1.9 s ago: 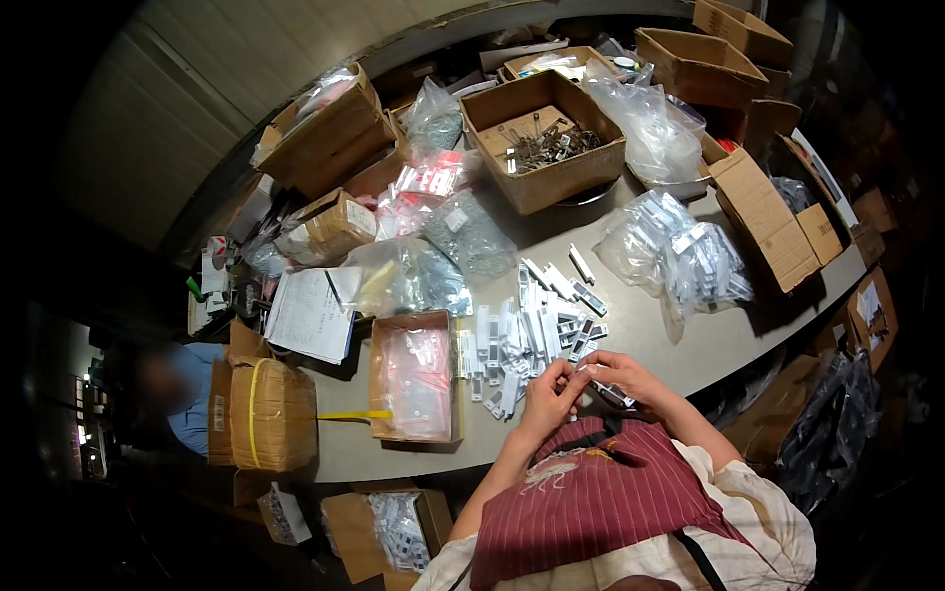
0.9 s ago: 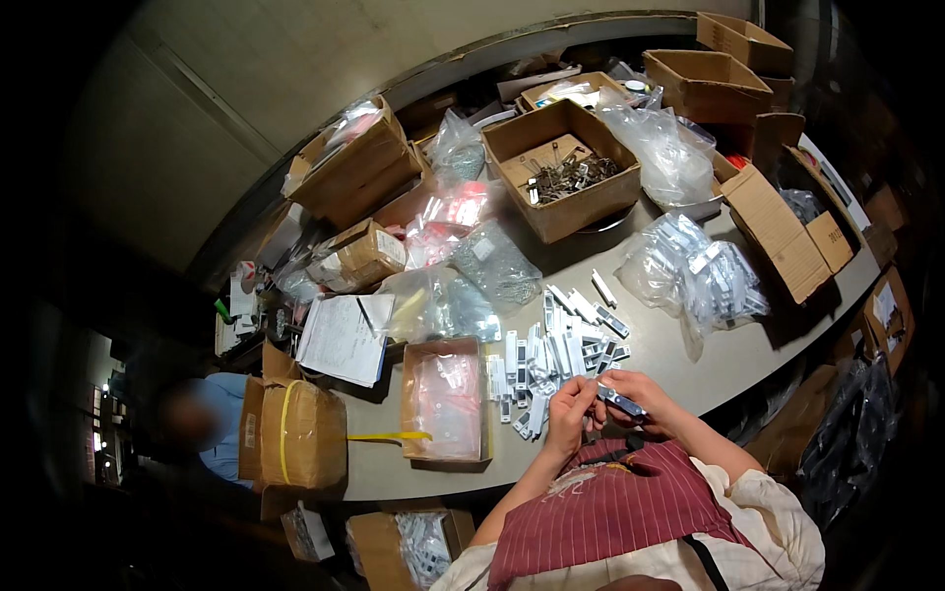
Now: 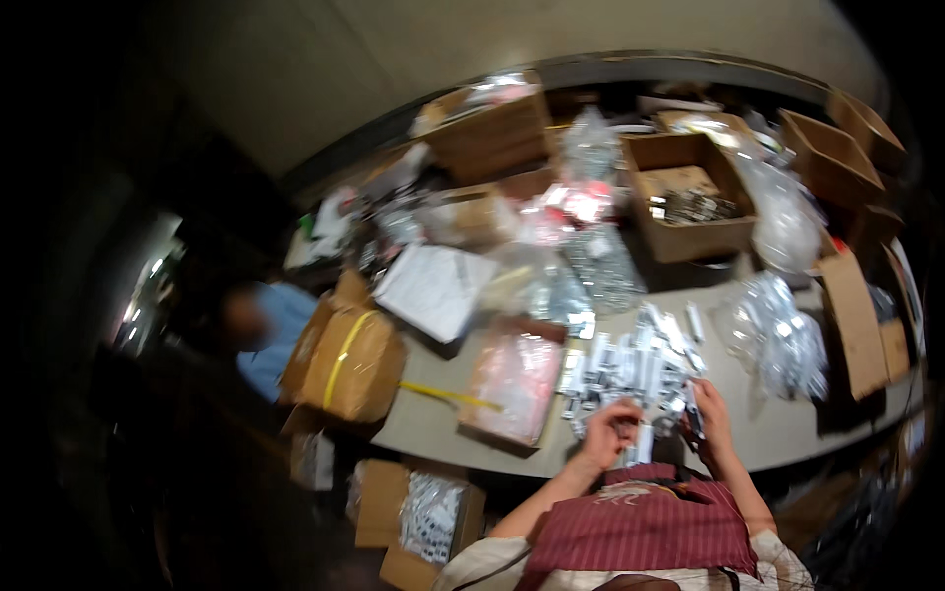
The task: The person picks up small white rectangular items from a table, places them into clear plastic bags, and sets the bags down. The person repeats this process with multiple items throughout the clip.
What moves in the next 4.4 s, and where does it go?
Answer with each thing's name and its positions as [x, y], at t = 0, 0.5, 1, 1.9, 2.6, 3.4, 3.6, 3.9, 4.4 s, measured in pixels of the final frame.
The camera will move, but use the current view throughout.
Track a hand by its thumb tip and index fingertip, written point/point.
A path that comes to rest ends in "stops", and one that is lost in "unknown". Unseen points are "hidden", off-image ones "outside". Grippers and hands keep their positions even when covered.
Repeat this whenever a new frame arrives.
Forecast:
white rectangular latch: [692, 411] [678, 423] [677, 422] [662, 413] hidden hidden hidden hidden hidden
pile of white latches: [632, 372] [632, 372] [632, 372] [632, 372] [632, 372] [624, 367] [619, 365] [630, 360] [635, 351]
left hand: [624, 409]/[627, 415] [668, 420]/[667, 444] [668, 424]/[666, 435] [662, 431]/[657, 442] [656, 437]/[656, 456] [462, 255]/[470, 263] [524, 260]/[525, 265] [509, 255]/[515, 246] [617, 416]/[632, 415]
right hand: [698, 386]/[684, 385] [666, 386]/[663, 386] [663, 401]/[669, 389] [658, 402]/[657, 393] [686, 382]/[685, 371] [637, 385]/[662, 343] [636, 379]/[660, 338] [663, 378]/[673, 347] [770, 321]/[769, 307]

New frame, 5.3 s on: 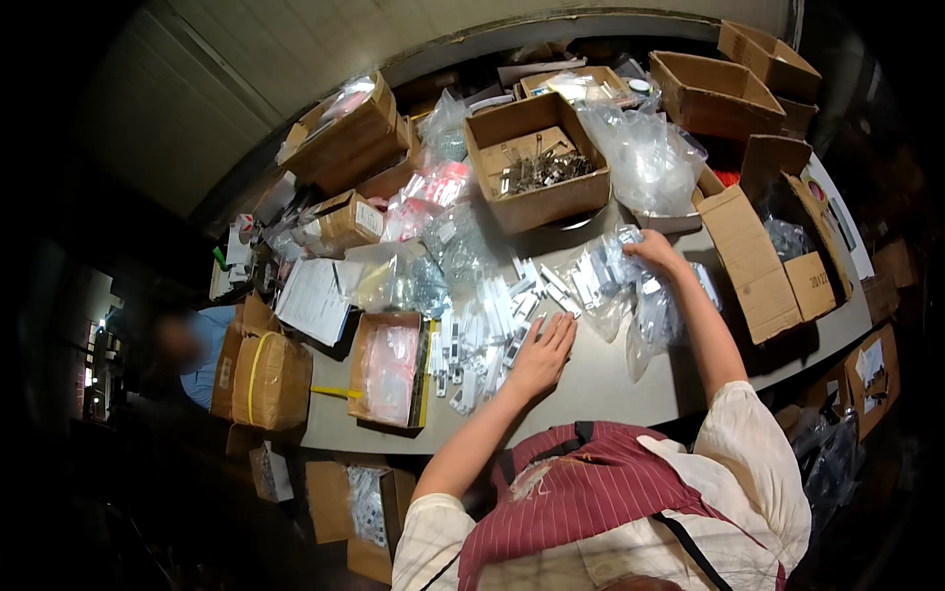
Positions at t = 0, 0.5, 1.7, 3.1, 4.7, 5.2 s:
clear plastic bag: [608, 278] [605, 267] [648, 254] [566, 284] [384, 486] [455, 538]
small batch of white latches: [605, 270] [603, 269] [596, 305] stops
left hand: [567, 356]/[570, 329] [542, 294]/[525, 270] [595, 371]/[581, 340] [498, 354]/[483, 336] [450, 476]/[440, 462] [508, 551]/[504, 541]
right hand: [624, 250]/[634, 249] [623, 243]/[626, 236] [703, 221]/[703, 230] [647, 275]/[633, 244] [536, 434]/[520, 427] [519, 455]/[511, 457]

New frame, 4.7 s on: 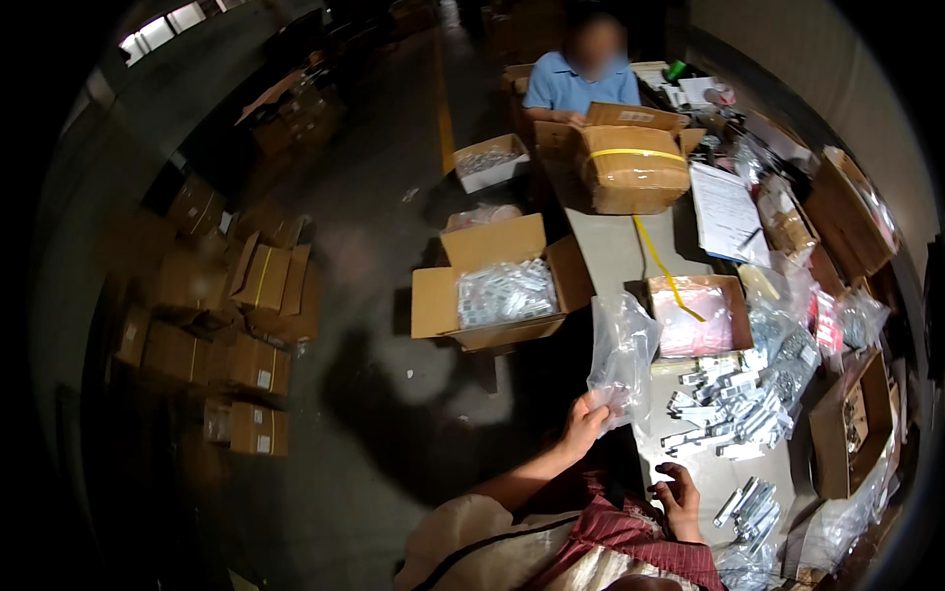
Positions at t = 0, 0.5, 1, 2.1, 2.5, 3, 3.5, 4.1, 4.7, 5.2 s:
clear plastic bag: [622, 359] [527, 418] [176, 428] hidden hidden hidden hidden hidden hidden hidden
white rectangular latch: [724, 509] [724, 509] [724, 509] [724, 509] [727, 504] [693, 494] [695, 503] [710, 495] [716, 484] [712, 490]
small flat dark tool: hidden hidden hidden [646, 467] [655, 468] [695, 462] hidden hidden hidden hidden
left hand: [608, 408]/[620, 393] [496, 459]/[507, 452] [325, 457]/[334, 457] [623, 457]/[639, 459] [651, 458]/[650, 459] [704, 467]/[704, 463] [714, 482]/[703, 471] [713, 450]/[705, 454] [709, 477]/[688, 485] [701, 475]/[688, 472]
right hand: [660, 487]/[663, 468] [620, 463]/[616, 455] [630, 456]/[628, 442] [652, 478]/[660, 468] [714, 507]/[729, 516] [693, 504]/[699, 484] [716, 492]/[697, 492] [727, 491]/[708, 490] [728, 480]/[715, 476] [713, 482]/[704, 498]

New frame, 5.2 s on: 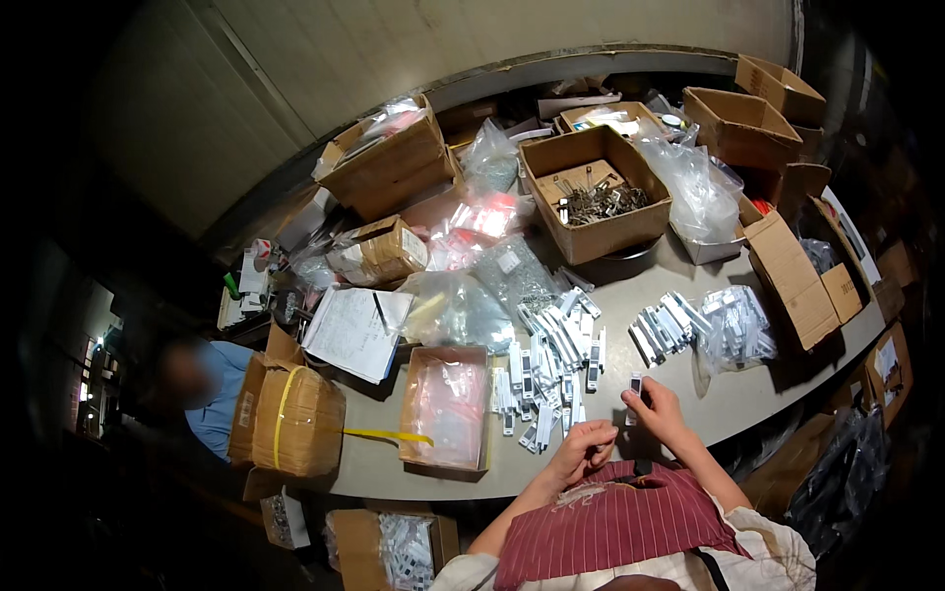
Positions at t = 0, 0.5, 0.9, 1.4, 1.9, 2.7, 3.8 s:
white rectangular latch: [633, 399] [599, 389] [590, 403] hidden hidden hidden hidden
white rectangular latch: hidden [647, 342] [649, 340] [668, 343] [644, 434] [634, 400] [607, 374]
small flat dark tool: hidden hidden [601, 440] hidden hidden hidden [623, 430]
left hand: [611, 429]/[605, 444] [617, 438]/[624, 449] [606, 421]/[616, 432] [616, 389]/[618, 394] [633, 400]/[628, 416] [622, 411]/[626, 433] [625, 435]/[642, 439]
right hand: [625, 398]/[641, 401] [615, 381]/[616, 372] [657, 340]/[668, 333] [662, 352]/[665, 345] [639, 408]/[633, 428] [629, 385]/[634, 402] [601, 357]/[609, 371]

